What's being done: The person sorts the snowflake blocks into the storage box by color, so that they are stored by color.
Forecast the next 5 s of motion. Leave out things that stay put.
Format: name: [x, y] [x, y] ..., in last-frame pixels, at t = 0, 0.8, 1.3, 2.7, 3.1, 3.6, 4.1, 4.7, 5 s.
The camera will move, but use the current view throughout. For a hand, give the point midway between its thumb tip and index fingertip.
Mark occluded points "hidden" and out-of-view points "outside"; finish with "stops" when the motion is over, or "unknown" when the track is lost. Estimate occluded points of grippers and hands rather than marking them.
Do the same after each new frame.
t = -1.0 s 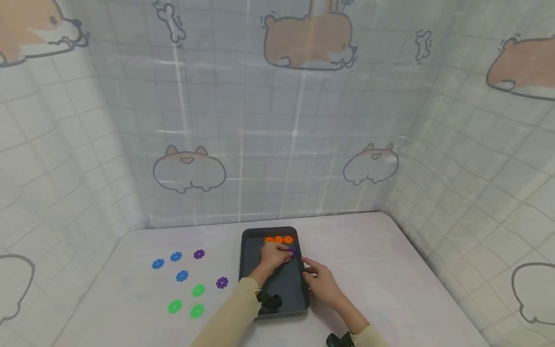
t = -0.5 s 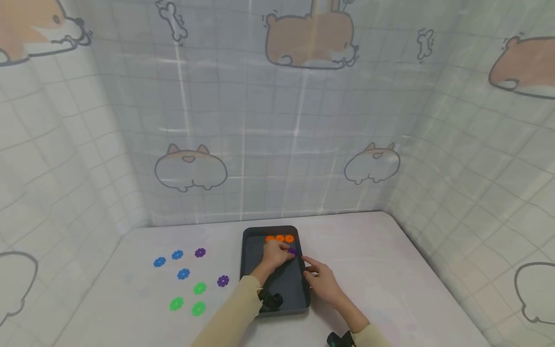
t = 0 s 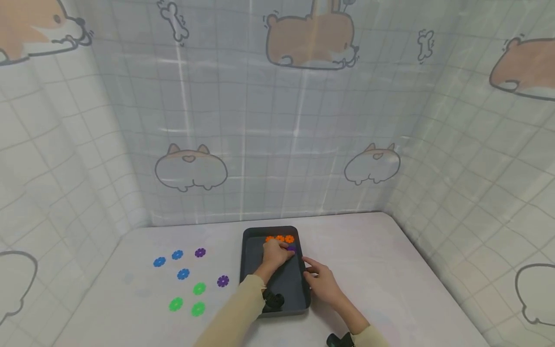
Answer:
left hand: [284, 251] [284, 253] [283, 253] [274, 252] [238, 262] [186, 283] [183, 289] [213, 282] [217, 283]

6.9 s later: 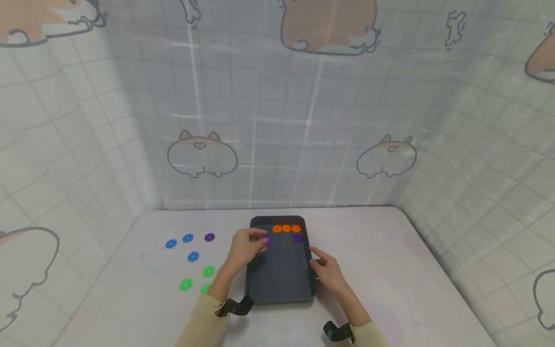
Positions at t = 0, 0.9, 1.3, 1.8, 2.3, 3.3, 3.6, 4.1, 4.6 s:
purple snowflake block: [265, 241] [281, 233] [285, 236] [287, 236] stops
left hand: [259, 239] [273, 232] [276, 233] [278, 234] [278, 236] [277, 237] [278, 237] [278, 237] [275, 232]

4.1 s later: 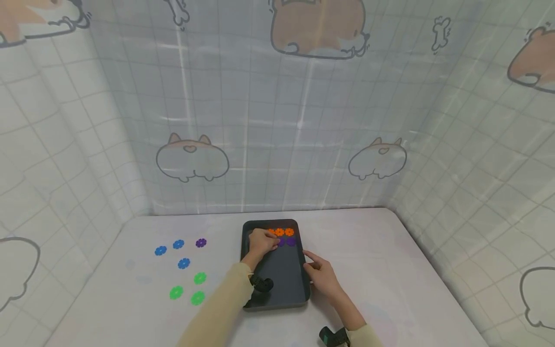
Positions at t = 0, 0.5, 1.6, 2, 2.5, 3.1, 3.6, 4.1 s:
purple snowflake block: [200, 243] [200, 243] [200, 243] [200, 243] [200, 242] [201, 243] [213, 242] [226, 241]
left hand: [271, 241] [268, 236] [198, 235] [189, 241] [190, 245] [190, 244] [203, 243] [216, 241]

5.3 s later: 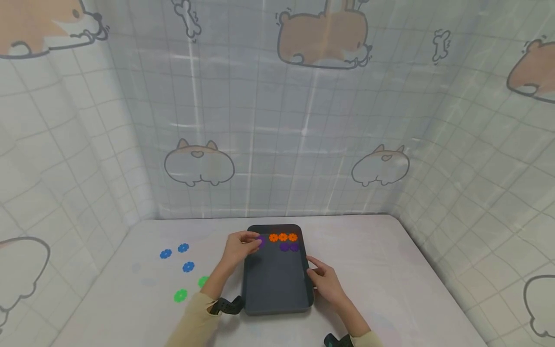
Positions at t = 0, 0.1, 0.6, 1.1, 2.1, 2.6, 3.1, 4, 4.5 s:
purple snowflake block: [260, 241] [262, 241] [269, 241] [273, 244] stops
left hand: [252, 241] [253, 242] [260, 242] [263, 242] stops

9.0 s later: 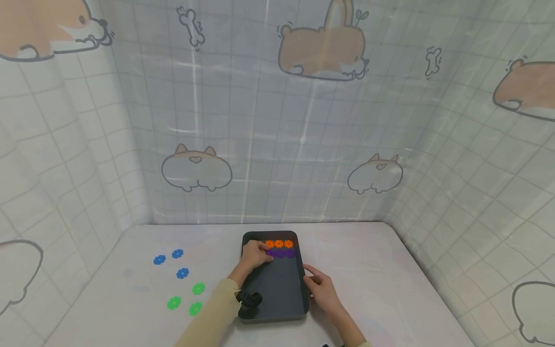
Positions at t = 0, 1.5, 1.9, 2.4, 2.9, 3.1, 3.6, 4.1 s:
left hand: [263, 256] [263, 256] [263, 257] [263, 257] [261, 254] [251, 252] [205, 250] [163, 257]

